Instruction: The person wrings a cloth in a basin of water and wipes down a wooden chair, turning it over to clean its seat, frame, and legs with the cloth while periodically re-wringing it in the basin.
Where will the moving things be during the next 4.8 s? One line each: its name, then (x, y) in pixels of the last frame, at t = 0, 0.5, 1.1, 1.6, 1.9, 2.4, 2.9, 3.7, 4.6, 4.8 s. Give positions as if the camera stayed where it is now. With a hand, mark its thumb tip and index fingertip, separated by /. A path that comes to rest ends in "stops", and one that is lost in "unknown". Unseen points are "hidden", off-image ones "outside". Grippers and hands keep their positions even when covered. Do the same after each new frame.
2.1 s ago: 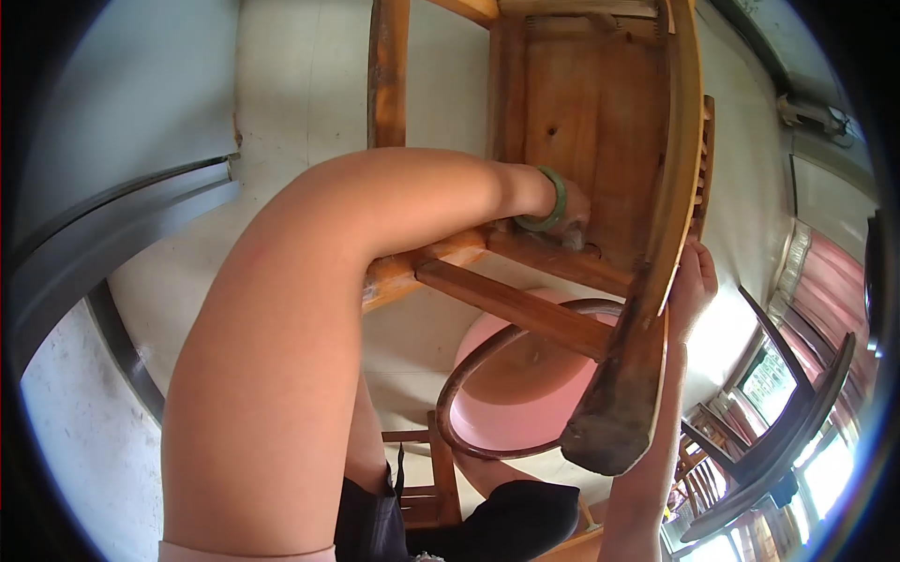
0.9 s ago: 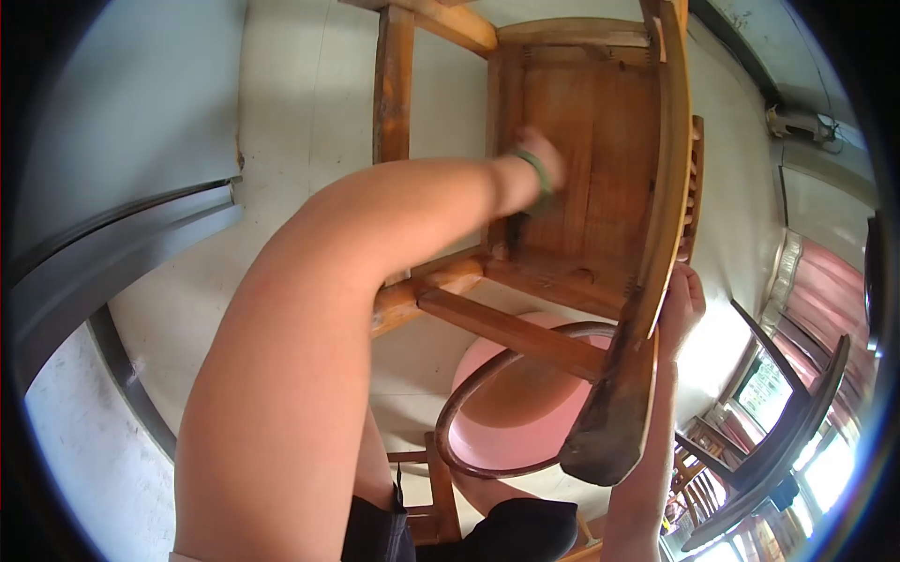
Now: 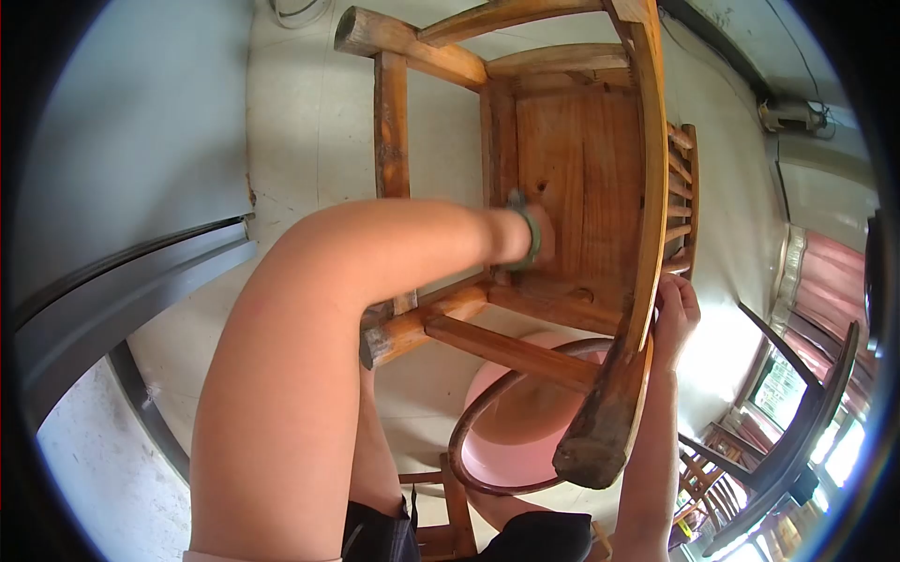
grey cleaning cloth: (520, 211) (531, 156) (423, 51) (413, 58) (507, 59) (504, 112) (512, 276) (620, 238) (585, 290) (579, 286)
left hand: (520, 259)/(522, 254) (474, 156)/(498, 148) (421, 64)/(388, 42) (377, 59)/(382, 51) (483, 74)/(486, 65) (491, 138)/(493, 126) (495, 272)/(510, 266) (601, 230)/(612, 230) (559, 280)/(581, 288) (559, 279)/(579, 283)

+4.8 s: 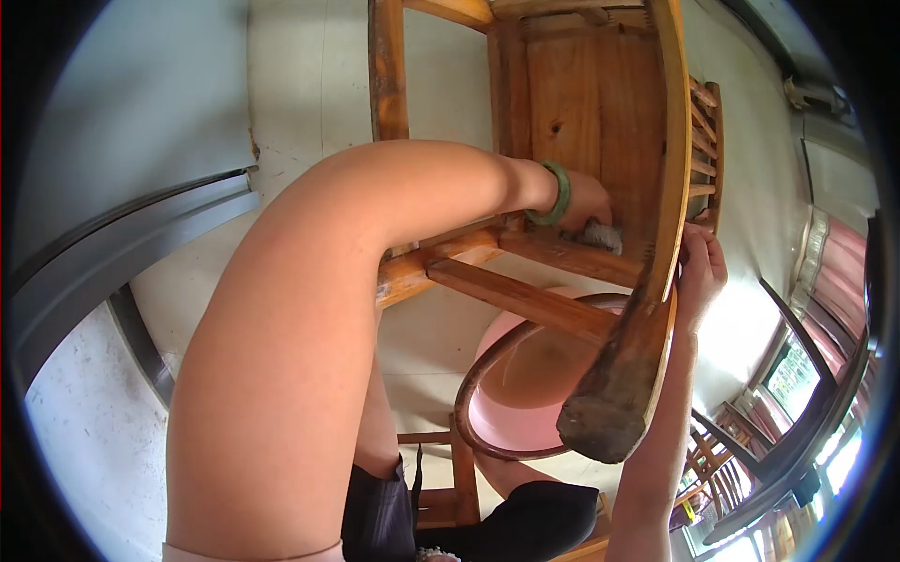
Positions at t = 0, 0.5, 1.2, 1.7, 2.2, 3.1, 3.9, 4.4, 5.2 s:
grey cleaning cloth: (599, 235) (529, 208) (525, 145) (464, 244) (462, 232) (403, 254) (346, 227) (458, 323) outside
wooden chair: (565, 162) (567, 160) (563, 159) (564, 159) (565, 154) (559, 157) (560, 156) (553, 141) (555, 146)
left hand: (577, 226)/(599, 232) (530, 164)/(536, 164) (493, 136)/(500, 135) (417, 232)/(434, 237) (460, 219)/(471, 221) (361, 287)/(378, 287) (389, 290)/(391, 281) (437, 340)/(459, 336) outside

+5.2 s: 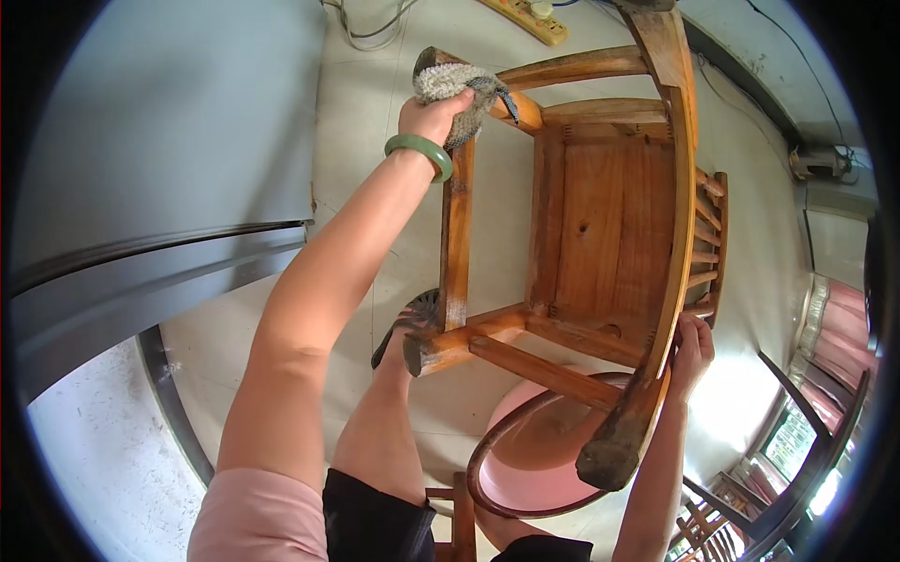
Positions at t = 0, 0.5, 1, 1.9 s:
grey cleaning cloth: (464, 96) (454, 109) (417, 68) (493, 118)
left hand: (469, 92)/(457, 94) (438, 100)/(446, 92) (419, 32)/(438, 46) (527, 145)/(522, 127)

